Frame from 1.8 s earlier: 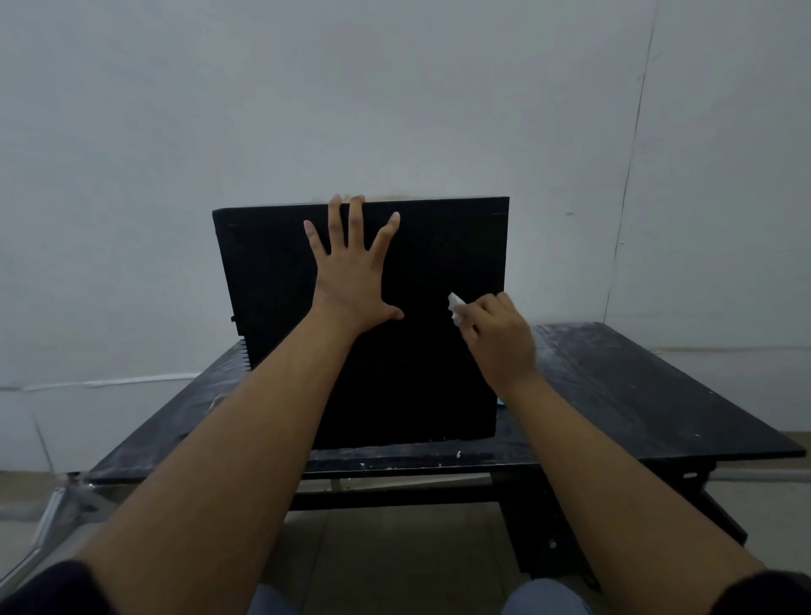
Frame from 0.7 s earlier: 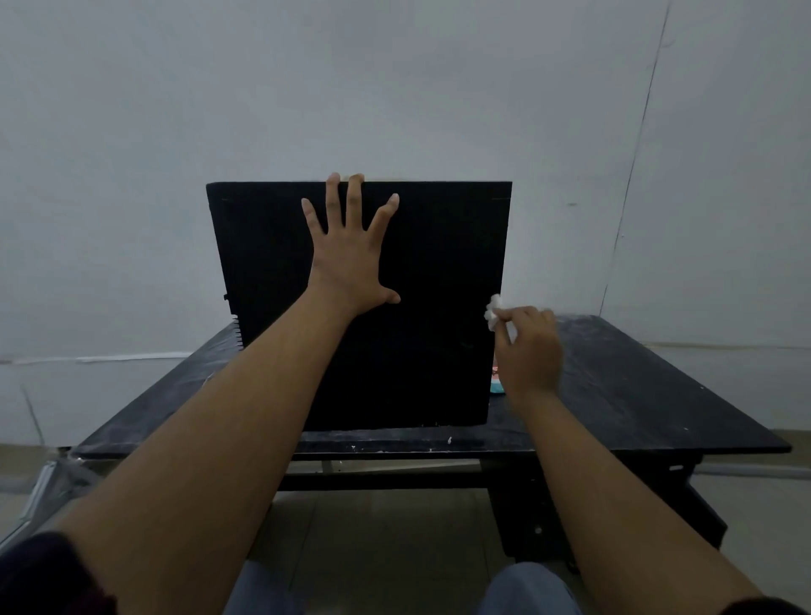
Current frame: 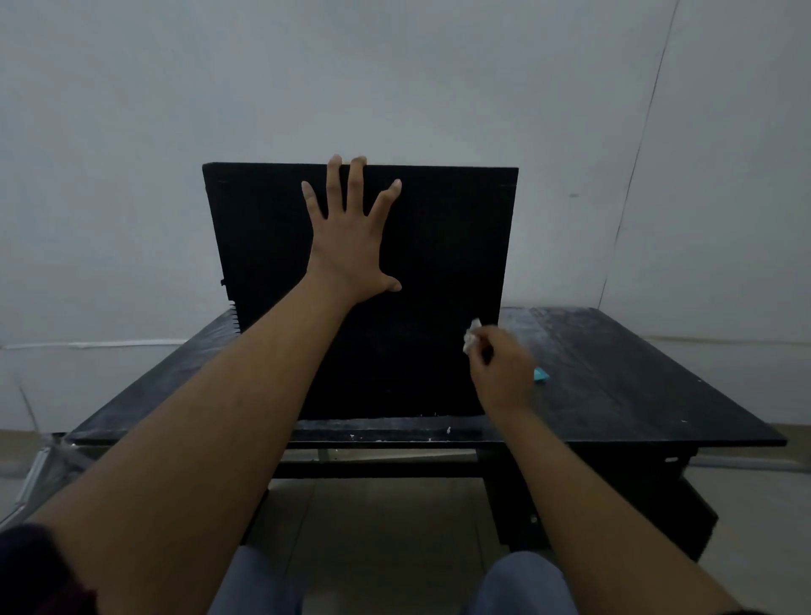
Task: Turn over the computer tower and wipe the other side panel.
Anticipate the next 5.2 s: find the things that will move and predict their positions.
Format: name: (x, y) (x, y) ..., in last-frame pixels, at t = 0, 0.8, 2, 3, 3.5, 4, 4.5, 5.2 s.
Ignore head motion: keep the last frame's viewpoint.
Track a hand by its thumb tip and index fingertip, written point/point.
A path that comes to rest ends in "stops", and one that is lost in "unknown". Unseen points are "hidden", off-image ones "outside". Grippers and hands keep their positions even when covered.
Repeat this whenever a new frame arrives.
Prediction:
white wet wipe: (471, 335) (439, 333) (404, 345) (397, 324) (384, 320) (380, 314) (376, 303) (336, 368)
left hand: (402, 291)/(392, 181) (400, 288)/(389, 181) (358, 383)/(307, 331) (356, 400)/(308, 346) (355, 401)/(307, 346) (318, 382)/(231, 355) (317, 383)/(253, 359) (316, 381)/(251, 361)
right hand: (473, 339)/(471, 338) (444, 334)/(448, 335) (409, 335)/(420, 344) (403, 324)/(407, 324) (393, 315)/(397, 320) (389, 312)/(391, 315) (385, 303)/(387, 304) (340, 361)/(339, 364)

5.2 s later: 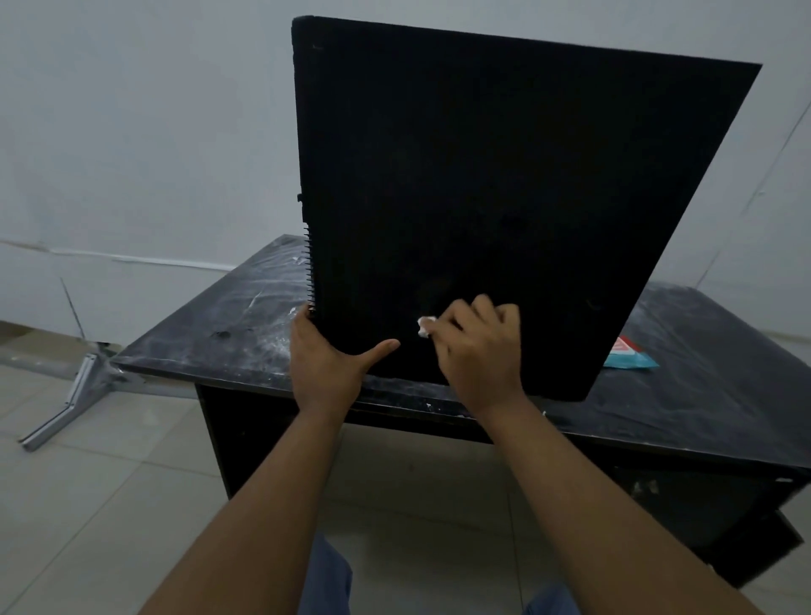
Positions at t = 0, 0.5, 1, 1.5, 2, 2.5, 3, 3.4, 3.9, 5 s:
white wet wipe: (426, 326) (429, 311) (448, 280) (438, 274) (397, 265) (356, 281) (315, 277) (311, 306) (334, 299) (393, 298)
left hand: (397, 337)/(319, 303) (399, 343)/(320, 308) (400, 343)/(321, 308) (400, 343)/(320, 306) (400, 344)/(318, 308) (400, 343)/(317, 306) (396, 340)/(323, 304) (380, 361)/(324, 306) (368, 381)/(322, 308) (377, 379)/(324, 304)
right hand: (432, 318)/(429, 321) (435, 304)/(434, 308) (453, 276)/(457, 282) (451, 269)/(450, 272) (407, 256)/(405, 260) (365, 267)/(370, 275) (334, 260)/(334, 274) (333, 287)/(337, 299) (347, 287)/(348, 295) (402, 292)/(403, 301)

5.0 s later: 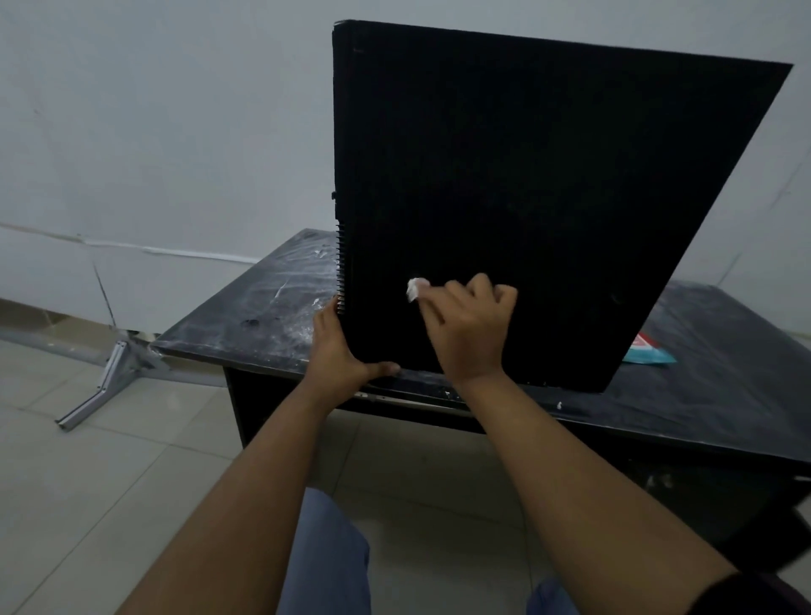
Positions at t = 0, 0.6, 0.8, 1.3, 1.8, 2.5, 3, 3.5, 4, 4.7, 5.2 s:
white wet wipe: (416, 289) (446, 304) (439, 350) (459, 322) (497, 333) (519, 316) (578, 237) (600, 248) (560, 358) (578, 355) (576, 374)
left hand: (397, 368)/(348, 295) (404, 363)/(351, 295) (405, 364)/(350, 296) (405, 360)/(350, 298) (454, 354)/(450, 320) (514, 320)/(517, 318) (570, 230)/(565, 241) (598, 236)/(588, 250) (543, 352)/(556, 357) (568, 350)/(568, 358) (563, 373)/(575, 376)
right hand: (424, 284)/(425, 293) (459, 295)/(459, 303) (454, 342)/(448, 344) (468, 316)/(470, 322) (500, 338)/(500, 327) (567, 341)/(658, 309) (572, 345)/(646, 313) (570, 350)/(639, 317) (627, 345)/(619, 331) (628, 346)/(613, 336) (630, 365)/(615, 335)

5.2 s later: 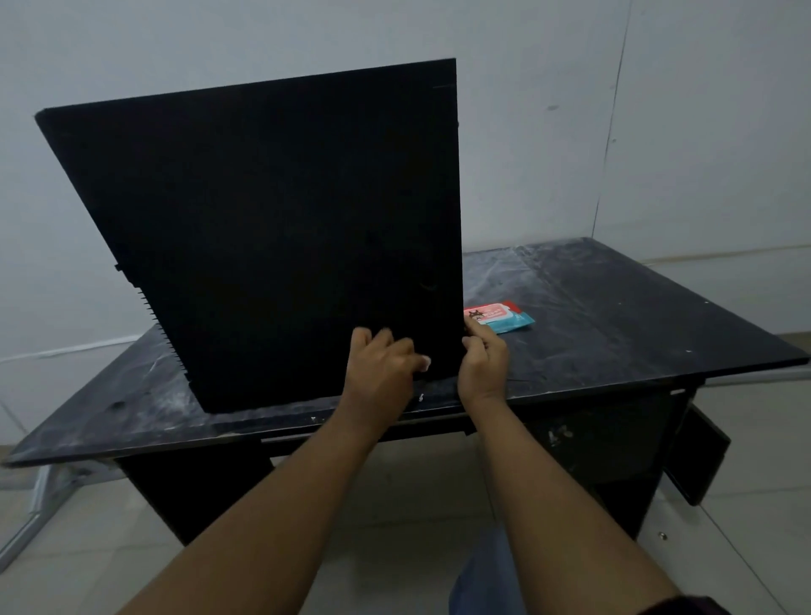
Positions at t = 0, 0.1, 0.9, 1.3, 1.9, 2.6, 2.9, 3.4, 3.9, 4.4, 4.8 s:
white wet wipe: (424, 363) (426, 359) (441, 336) (422, 362) (315, 369) (314, 379) (316, 376) (318, 364) (243, 405) (257, 405) (269, 406)
left hand: (413, 366)/(423, 365) (412, 361)/(422, 361) (435, 330)/(433, 339) (422, 366)/(424, 366) (309, 371)/(306, 378) (304, 380)/(312, 365) (305, 378)/(307, 360) (229, 402)/(181, 384) (256, 425)/(184, 382) (245, 428)/(185, 380) (259, 430)/(184, 381)
right hand: (467, 340)/(457, 316) (468, 341)/(457, 316) (472, 322)/(451, 334) (463, 326)/(455, 322) (424, 339)/(459, 311) (322, 377)/(319, 365) (323, 381)/(325, 375) (319, 366)/(323, 362) (254, 410)/(246, 399) (215, 409)/(217, 418) (288, 410)/(277, 405)

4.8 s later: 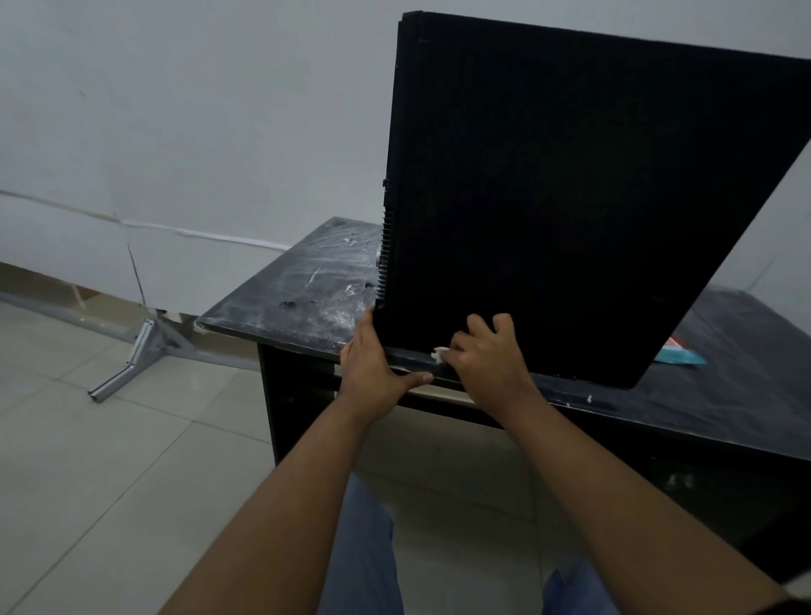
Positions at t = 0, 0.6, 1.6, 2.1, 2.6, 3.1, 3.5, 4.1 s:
white wet wipe: (440, 355) (439, 348) (524, 369) (634, 387) (640, 387) (630, 360) (703, 292) (685, 292)
left hand: (435, 375)/(373, 305) (435, 376)/(378, 307) (492, 337)/(385, 309) (492, 345)/(387, 308) (490, 343)/(387, 307) (487, 345)/(386, 307) (482, 325)/(398, 295) (516, 304)/(450, 253)
right hand: (456, 365)/(449, 357) (456, 357)/(450, 356) (532, 377)/(531, 373) (648, 403)/(648, 388) (654, 401)/(651, 393) (635, 369)/(640, 370) (707, 298)/(705, 305) (688, 295)/(691, 301)

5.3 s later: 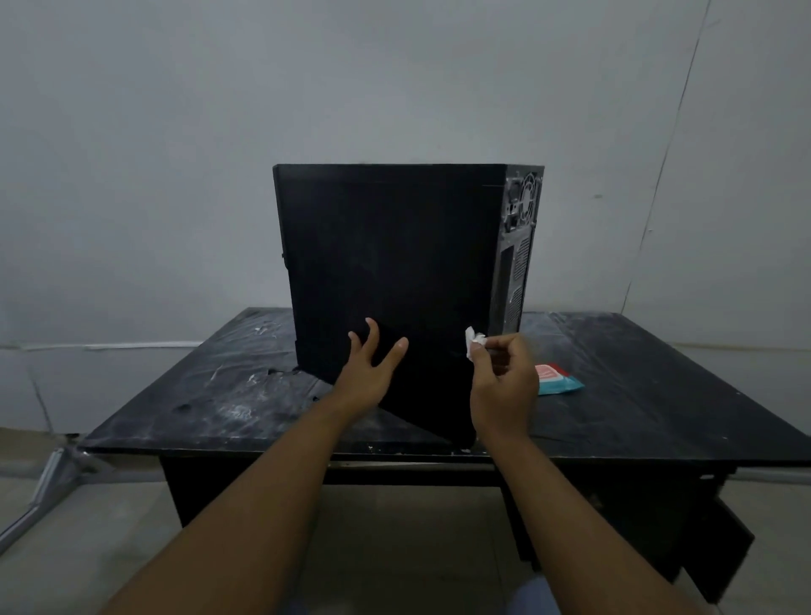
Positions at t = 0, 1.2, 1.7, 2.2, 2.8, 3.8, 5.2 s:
black computer tower: (405, 298) (421, 295) (427, 296) (387, 296) stops
white wet wipe: (474, 341) (494, 306) (462, 321) (427, 327) (427, 332) (424, 375) (405, 391)
left hand: (405, 337)/(372, 316) (443, 367)/(392, 297) (390, 359)/(364, 307) (342, 354)/(339, 314) (338, 360)/(344, 319) (394, 361)/(407, 367) (376, 356)/(368, 368)
right hand: (476, 343)/(482, 347) (503, 307)/(498, 308) (466, 320)/(468, 322) (436, 324)/(435, 327) (435, 331)/(435, 333) (445, 387)/(441, 382) (442, 396)/(449, 380)

